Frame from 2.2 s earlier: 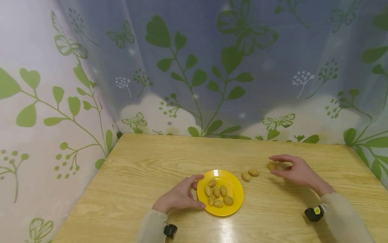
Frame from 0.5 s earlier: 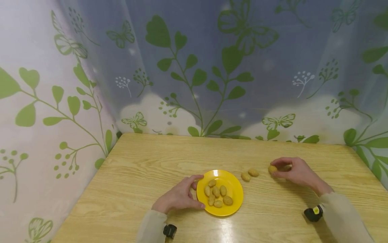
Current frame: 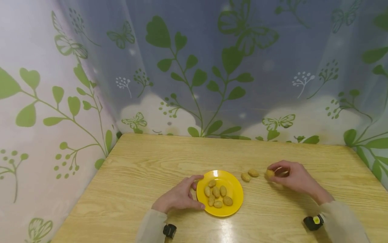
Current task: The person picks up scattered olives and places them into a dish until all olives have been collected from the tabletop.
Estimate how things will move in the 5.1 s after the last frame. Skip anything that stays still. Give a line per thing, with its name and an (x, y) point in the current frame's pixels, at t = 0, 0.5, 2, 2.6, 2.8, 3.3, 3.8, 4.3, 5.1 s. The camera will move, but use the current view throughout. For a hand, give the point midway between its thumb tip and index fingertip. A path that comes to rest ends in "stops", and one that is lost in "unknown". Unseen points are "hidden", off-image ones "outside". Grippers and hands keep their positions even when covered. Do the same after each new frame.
yellow-green olive: (270, 174) (266, 178) (246, 192) (239, 192) (236, 191) (231, 192) stops
right hand: (265, 172) (261, 176) (242, 189) (235, 190) (233, 190) (228, 191) (226, 192) (227, 192) (233, 188)

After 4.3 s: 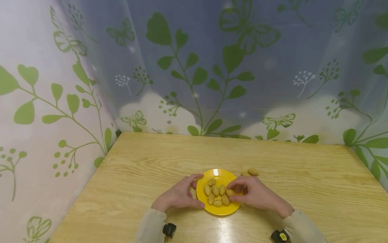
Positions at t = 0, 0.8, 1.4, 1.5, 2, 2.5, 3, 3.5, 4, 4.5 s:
right hand: (227, 190) (233, 187) (248, 177) (250, 175) (256, 169) (252, 168) (251, 169) (251, 170) stops

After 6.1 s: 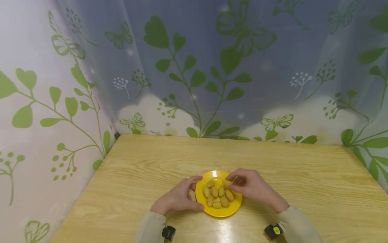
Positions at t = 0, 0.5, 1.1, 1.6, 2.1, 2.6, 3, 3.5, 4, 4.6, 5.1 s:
yellow-green olive: (227, 183) (222, 181) (217, 183) stops
right hand: (227, 181) (221, 180) (217, 180) (217, 181) (219, 179) (226, 177) (233, 175) (240, 173) (245, 174) stops

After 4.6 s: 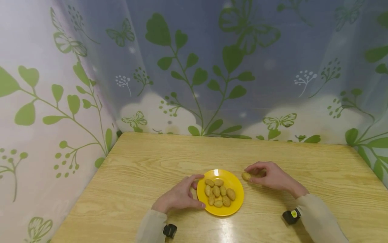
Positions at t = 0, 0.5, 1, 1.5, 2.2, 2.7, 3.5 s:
yellow-green olive: (246, 176) (247, 176) (247, 177) (248, 175) (245, 178) (240, 180) (231, 182)
right hand: (245, 173) (245, 174) (245, 175) (246, 173) (243, 176) (237, 179) (229, 181)

